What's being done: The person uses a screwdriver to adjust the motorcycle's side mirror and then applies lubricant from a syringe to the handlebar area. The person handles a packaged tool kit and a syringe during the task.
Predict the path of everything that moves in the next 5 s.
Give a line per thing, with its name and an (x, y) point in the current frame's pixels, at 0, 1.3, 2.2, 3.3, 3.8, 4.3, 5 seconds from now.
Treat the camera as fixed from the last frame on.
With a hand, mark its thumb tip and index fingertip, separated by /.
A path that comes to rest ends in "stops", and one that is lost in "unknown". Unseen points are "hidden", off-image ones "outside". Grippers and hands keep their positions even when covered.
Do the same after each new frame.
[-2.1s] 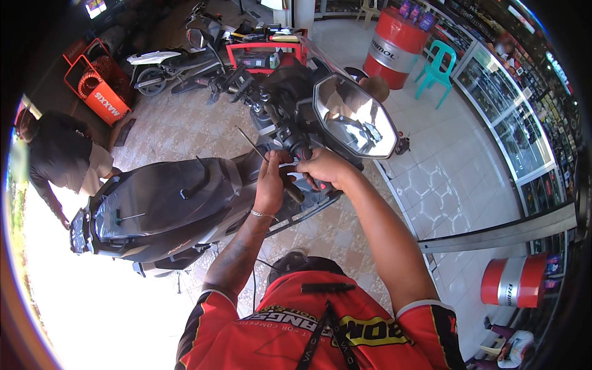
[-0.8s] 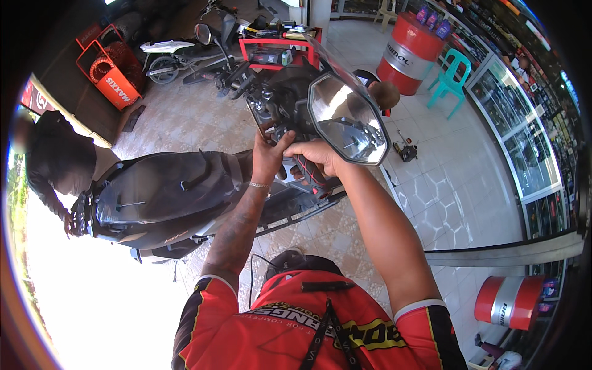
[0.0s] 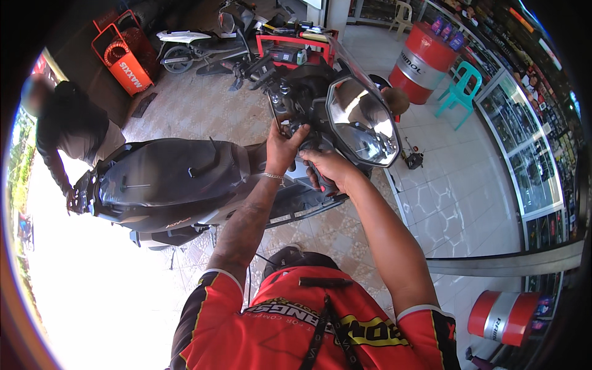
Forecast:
long thin screwdriver-like tool: (275, 116) (269, 152) (278, 149) (278, 150) (277, 149) (282, 157) (288, 105)
black handlebar grip with red flange: (320, 174) (316, 168) (320, 169) (322, 171) (323, 173) (320, 168) (313, 161)
left hand: (306, 127)/(290, 119) (301, 153)/(297, 148) (300, 152)/(298, 149) (301, 155)/(300, 151) (299, 157)/(300, 152) (302, 157)/(299, 151) (306, 123)/(292, 114)
right hand: (301, 153)/(304, 164) (315, 142)/(315, 142) (314, 144)/(313, 143) (318, 149)/(315, 144) (320, 144)/(316, 144) (314, 167)/(318, 146) (308, 161)/(312, 152)

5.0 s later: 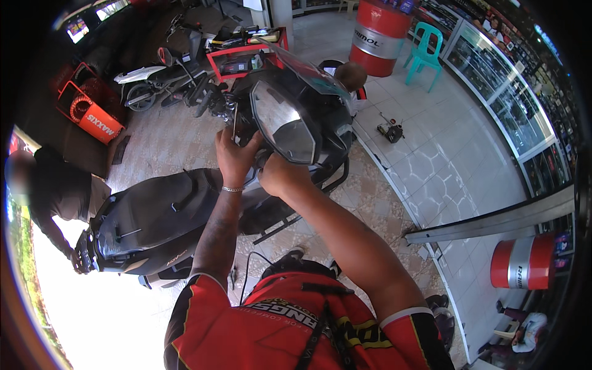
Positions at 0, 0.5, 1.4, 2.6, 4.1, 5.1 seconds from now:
black handlebar grip with red flange: (274, 170) (275, 168) (278, 172) (281, 180) (390, 215) (400, 270)
motorcycle handlebar with side mirror: (237, 118) (235, 110) (234, 110) (238, 114) (220, 113) (206, 137)
left hand: (257, 135)/(241, 130) (256, 129)/(240, 125) (254, 128)/(240, 124) (255, 128)/(242, 124) (247, 129)/(233, 127) (209, 169)/(197, 167)
right hand: (269, 172)/(271, 161) (268, 175)/(271, 170) (277, 181)/(279, 173) (283, 197)/(296, 181) (383, 233)/(385, 208) (394, 270)/(394, 272)

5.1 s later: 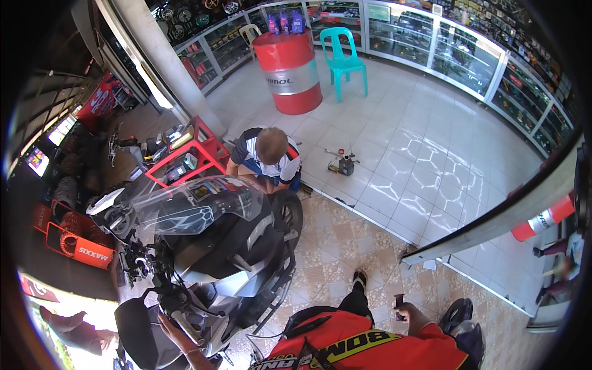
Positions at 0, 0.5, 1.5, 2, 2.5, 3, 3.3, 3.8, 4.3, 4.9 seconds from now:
long thin screwdriver-like tool: hidden hidden hidden hidden (344, 136) (342, 125) (340, 102) (332, 103) (318, 100) (289, 96)
black handlebar grip with red flange: (400, 307) (398, 187) (437, 185) (429, 106) (442, 129) (389, 83) (339, 49) (294, 31) (288, 40) hidden
left hand: (163, 315)/(158, 311) (210, 319)/(213, 319) (327, 182)/(325, 189) (350, 143)/(348, 150) (350, 127)/(346, 135) (344, 115)/(338, 127) (339, 92)/(335, 106) (325, 94)/(323, 107) (311, 95)/(312, 106) (281, 90)/(282, 103)
right hand: (392, 310)/(394, 311) (395, 190)/(397, 191) (434, 190)/(437, 192) (427, 108)/(430, 111) (439, 130)/(443, 134) (388, 84)/(391, 85) (339, 50)/(341, 51) (294, 32)/(295, 33) (287, 40)/(291, 40) (254, 43)/(251, 45)

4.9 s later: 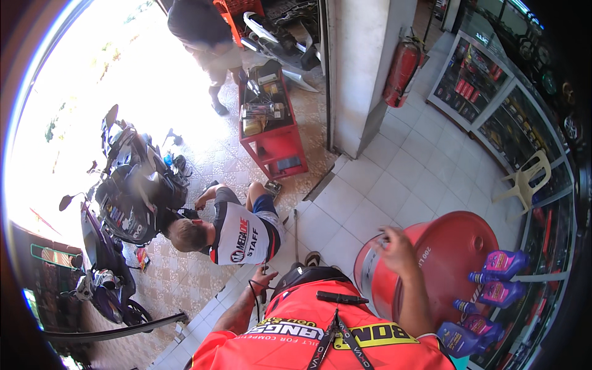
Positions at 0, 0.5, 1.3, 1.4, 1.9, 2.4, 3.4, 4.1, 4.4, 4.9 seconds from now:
long thin screwdriver-like tool: (264, 282) (255, 267) (259, 238) (258, 237) (262, 233) (240, 226) (248, 186) (253, 154) hidden hidden
clear blister pack with brown card: (262, 110) (262, 110) (263, 118) (262, 117) (244, 99) (202, 139) (225, 135) (232, 110) (231, 114) (233, 118)
black grip with red logo and silver ends: hidden (252, 105) (258, 112) (256, 110) (233, 90) (193, 122) (219, 123) (227, 96) (229, 101) (229, 106)
black grip with red logo and silver ends: hidden (253, 99) (258, 106) (256, 104) (233, 83) (187, 121) (210, 117) (218, 92) (218, 97) (219, 103)
left hand: (277, 273)/(268, 268) (265, 254)/(259, 255) (266, 225)/(257, 237) (266, 224)/(257, 237) (260, 216)/(253, 229) (229, 217)/(232, 220) (224, 184)/(229, 183) (227, 150)/(234, 156) (229, 143)/(231, 150) (230, 142)/(232, 150)
right hand: (373, 245)/(382, 231) (316, 194)/(319, 190) (283, 122)/(284, 126) (283, 120)/(283, 123) (270, 95)/(268, 97) (223, 130)/(218, 132) (232, 114)/(228, 121) (236, 91)/(229, 101) (233, 94)/(226, 99) (234, 95)/(225, 100)

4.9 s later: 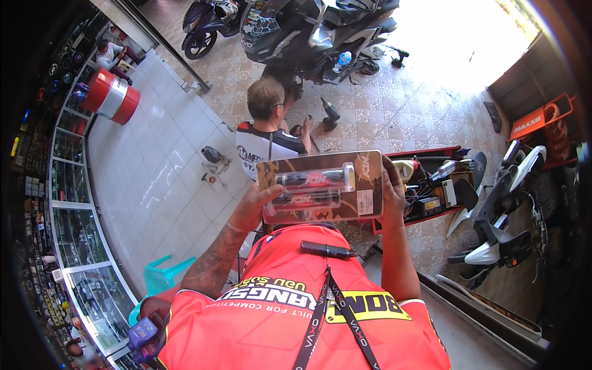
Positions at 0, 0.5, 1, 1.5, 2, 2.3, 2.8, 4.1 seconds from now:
clear blister pack with brown card: (320, 187) (330, 188) (335, 194) (342, 197) (345, 199) (343, 204) (347, 197) (361, 187)
black grip with red logo and silver ends: (305, 199) (319, 197) (327, 204) (335, 210) (338, 213) (335, 216) (339, 210) (361, 208)
black grip with red logo and silver ends: (314, 179) (324, 176) (328, 181) (335, 186) (337, 188) (336, 191) (340, 184) (342, 182)
left hand: (277, 187)/(287, 180) (284, 184)/(294, 177) (286, 186)/(301, 182) (291, 188)/(308, 190) (295, 190)/(309, 187) (298, 196)/(311, 190) (300, 191)/(314, 187) (303, 189)/(321, 191)
right hand: (384, 175)/(381, 157) (381, 183)/(388, 176) (368, 198)/(370, 188) (360, 217)/(361, 200) (365, 218)/(372, 201) (355, 231)/(353, 199) (350, 226)/(352, 195) (355, 194)/(361, 181)

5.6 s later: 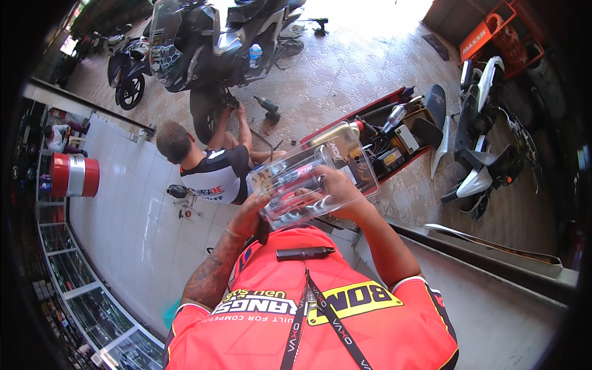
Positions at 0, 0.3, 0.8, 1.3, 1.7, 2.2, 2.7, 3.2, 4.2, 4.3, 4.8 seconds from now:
long thin screwdriver-like tool: (264, 229) (287, 208) (313, 193) (310, 194) (310, 194) (308, 196) (307, 193) (303, 194) (310, 204) (311, 204) (318, 197)
clear blister pack with brown card: (313, 180) (336, 170) (354, 167) (345, 169) (348, 169) (347, 169) (345, 171) (341, 172) (350, 175) (350, 176) (354, 159)
black grip with red logo and silver ends: (296, 198) (324, 183) (351, 173) (378, 144) (380, 133) stops
black grip with red logo and silver ends: (298, 174) (324, 166) (345, 164) (340, 167) (343, 164) (346, 161) (388, 142) (349, 164) (343, 185) (346, 191) (345, 168)
left hand: (265, 194)/(283, 186) (300, 182)/(309, 182) (327, 174)/(329, 175) (323, 174)/(325, 174) (323, 174)/(324, 174) (322, 176)/(324, 176) (322, 175)/(323, 174) (323, 177)/(322, 177) (329, 187)/(326, 185) (329, 186)/(327, 185) (330, 171)/(331, 173)
right hand: (305, 199)/(307, 178) (327, 181)/(333, 169) (357, 170)/(359, 166) (381, 139)/(384, 146) (364, 151)/(376, 151) (358, 156)/(361, 154) (400, 145)/(398, 150) (365, 167)/(360, 173) (357, 188)/(354, 190) (360, 194)/(356, 196) (360, 170)/(358, 177)

